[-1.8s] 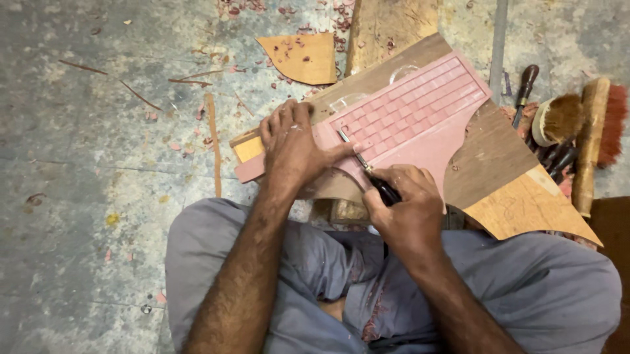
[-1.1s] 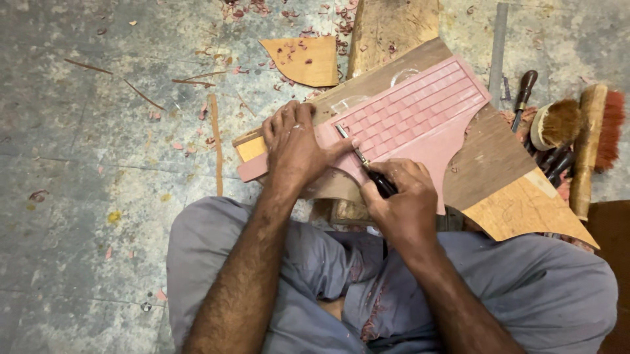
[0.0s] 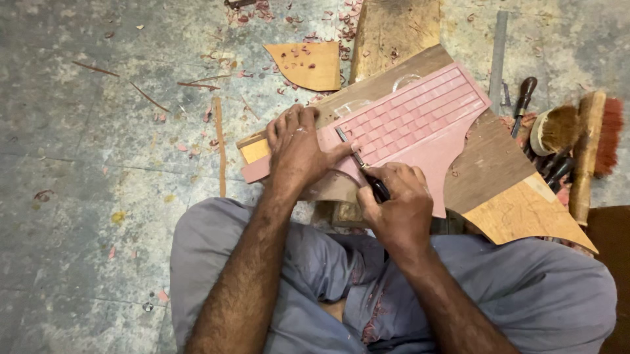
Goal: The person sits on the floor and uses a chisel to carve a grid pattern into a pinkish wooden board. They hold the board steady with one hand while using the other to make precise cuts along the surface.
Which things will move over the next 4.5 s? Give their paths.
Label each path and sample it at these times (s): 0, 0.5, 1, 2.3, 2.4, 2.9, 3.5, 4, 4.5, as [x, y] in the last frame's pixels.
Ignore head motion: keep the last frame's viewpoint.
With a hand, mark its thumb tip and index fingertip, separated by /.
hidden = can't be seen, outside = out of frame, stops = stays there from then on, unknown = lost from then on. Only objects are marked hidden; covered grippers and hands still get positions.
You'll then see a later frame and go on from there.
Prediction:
black-handled chisel: [364, 168] [372, 176] [370, 175] [367, 172] [367, 170] [382, 163] [377, 181] [375, 181] [372, 177]
left hand: [358, 148]/[312, 107] [330, 115]/[309, 110] [360, 156]/[308, 108] [358, 151]/[311, 106] [357, 150]/[312, 107] [353, 148]/[310, 110] [366, 163]/[320, 113] stops
right hand: [368, 187]/[370, 170] [379, 193]/[382, 176] [375, 193]/[378, 176] [372, 191]/[374, 174] [371, 189]/[374, 172] [386, 182]/[391, 164] [382, 201]/[385, 183] [377, 202]/[382, 184] [377, 198]/[380, 180]

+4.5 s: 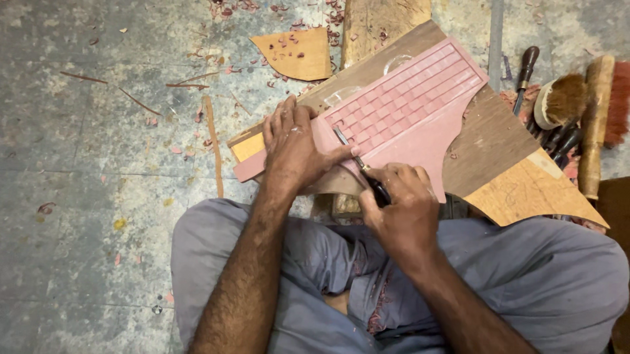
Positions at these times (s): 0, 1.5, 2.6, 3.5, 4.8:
pink carved board on plywood backing: [405, 124] [406, 123] [406, 122] [427, 153] [412, 147]
black-handled chisel: [364, 168] [368, 172] [412, 157] [587, 252] [570, 210]
left hand: [358, 153]/[310, 108] [354, 147]/[310, 108] [317, 108]/[303, 104] [551, 245]/[545, 237] [303, 146]/[303, 135]
right hand: [371, 190]/[373, 170] [373, 192]/[375, 173] [414, 175]/[421, 159] [585, 276]/[579, 257] [579, 241]/[574, 204]

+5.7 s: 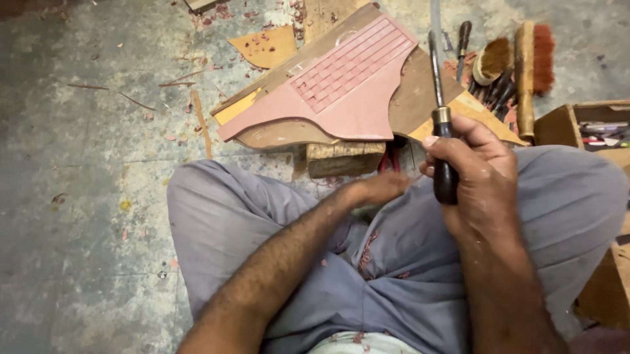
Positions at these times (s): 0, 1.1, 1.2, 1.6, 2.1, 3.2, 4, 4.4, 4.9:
pink carved board on plywood backing: [348, 83] [348, 83] [348, 83] [353, 87] [346, 100] [317, 148] [301, 165] [301, 165] [308, 173]
black-handled chisel: [441, 116] [400, 143] [403, 141] [391, 137] [408, 103] [379, 101] [417, 133] [439, 153] [380, 203]
left hand: [415, 185]/[414, 193] [326, 129]/[306, 85] [281, 91]/[261, 86] [268, 106]/[256, 113] [340, 187]/[327, 195] [260, 242]/[250, 246] outside/[475, 311] [383, 222]/[352, 164] [337, 172]/[307, 125]
right hand: [434, 140]/[438, 118] [393, 161]/[397, 143] [397, 160]/[402, 141] [385, 150]/[387, 143] [404, 115]/[408, 109] [382, 119]/[378, 109] [462, 93]/[457, 87] [440, 168]/[438, 154] [378, 218]/[383, 195]

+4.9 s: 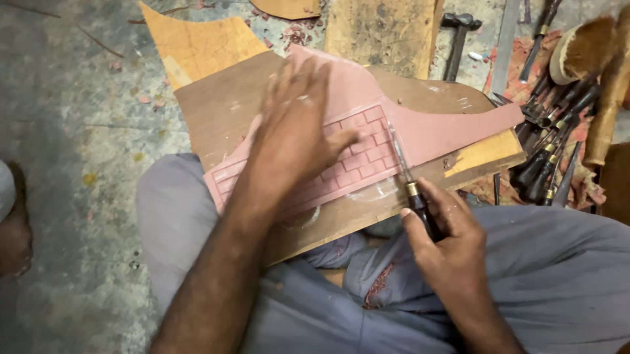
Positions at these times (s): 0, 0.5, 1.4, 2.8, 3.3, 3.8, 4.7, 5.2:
black-handled chisel: [412, 189] [407, 182] [405, 173] [406, 165] [407, 165] [413, 162] stops
left hand: [359, 139]/[321, 61] [395, 146]/[352, 51] [398, 144]/[351, 54] [396, 137]/[355, 56] stops
right hand: [408, 210]/[418, 179] [404, 202]/[417, 175] [408, 197]/[417, 173] [405, 188]/[415, 165] [407, 188]/[416, 163] [417, 184]/[425, 161] [412, 191]/[421, 169] [414, 189]/[423, 167]

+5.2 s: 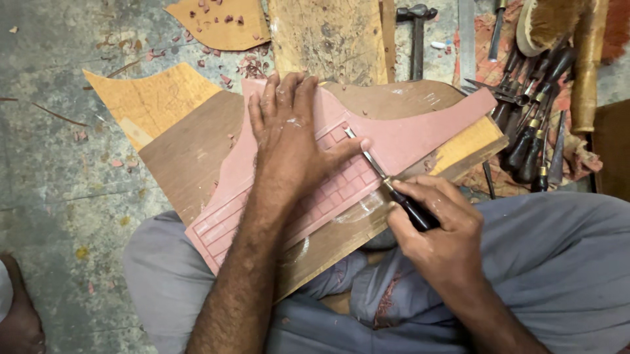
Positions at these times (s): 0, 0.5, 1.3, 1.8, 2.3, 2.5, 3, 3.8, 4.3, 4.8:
pink carved board on plywood backing: [293, 167] [293, 168] [293, 166] [293, 168] [291, 169] [293, 164] [283, 152] [352, 207] [348, 193] [357, 192]
black-handled chisel: [388, 183] [387, 178] [387, 185] [385, 181] [387, 177] [415, 162] [445, 155] [406, 177] [369, 199] [362, 200]
left hand: [368, 150]/[309, 76] [366, 144]/[309, 78] [371, 155]/[308, 75] [367, 151]/[310, 75] [367, 147]/[309, 77] [359, 135]/[311, 74] [263, 80]/[232, 65] [281, 188]/[239, 182] [322, 108]/[307, 116] [351, 155]/[318, 118]
right hand: [394, 207]/[399, 182] [397, 199]/[398, 173] [395, 209]/[400, 184] [392, 206]/[396, 180] [398, 197]/[399, 175] [421, 183]/[426, 160] [451, 175]/[460, 154] [403, 199]/[413, 172] [372, 220]/[377, 195] [364, 225]/[370, 195]

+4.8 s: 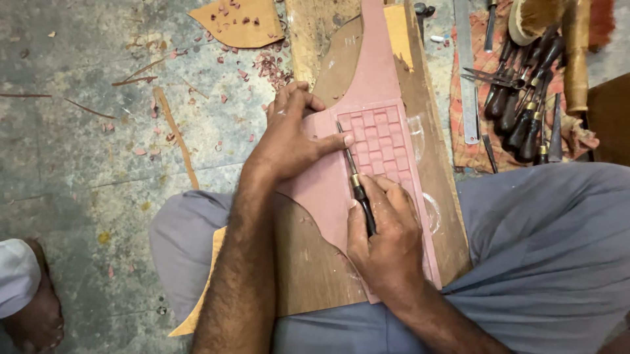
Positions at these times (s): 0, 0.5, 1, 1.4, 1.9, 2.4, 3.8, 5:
pink carved board on plywood backing: [356, 179] [360, 176] [356, 177] [356, 176] [351, 180] [355, 164] [331, 141] [333, 133]
black-handled chisel: [355, 181] [353, 175] [354, 174] [351, 170] [401, 159] [447, 167] [481, 78] [443, 117]
left hand: [349, 143]/[319, 109] [346, 135]/[322, 108] [344, 137]/[320, 108] [344, 132]/[321, 106] [339, 109]/[314, 105] [304, 104]/[295, 116] [269, 113]/[273, 118] [278, 116]/[255, 98]
right hand: [358, 205]/[363, 175] [352, 199]/[358, 169] [355, 198]/[360, 167] [353, 192]/[357, 162] [404, 179]/[411, 153] [439, 189]/[457, 163] [493, 94]/[496, 70] [465, 141]/[461, 113]

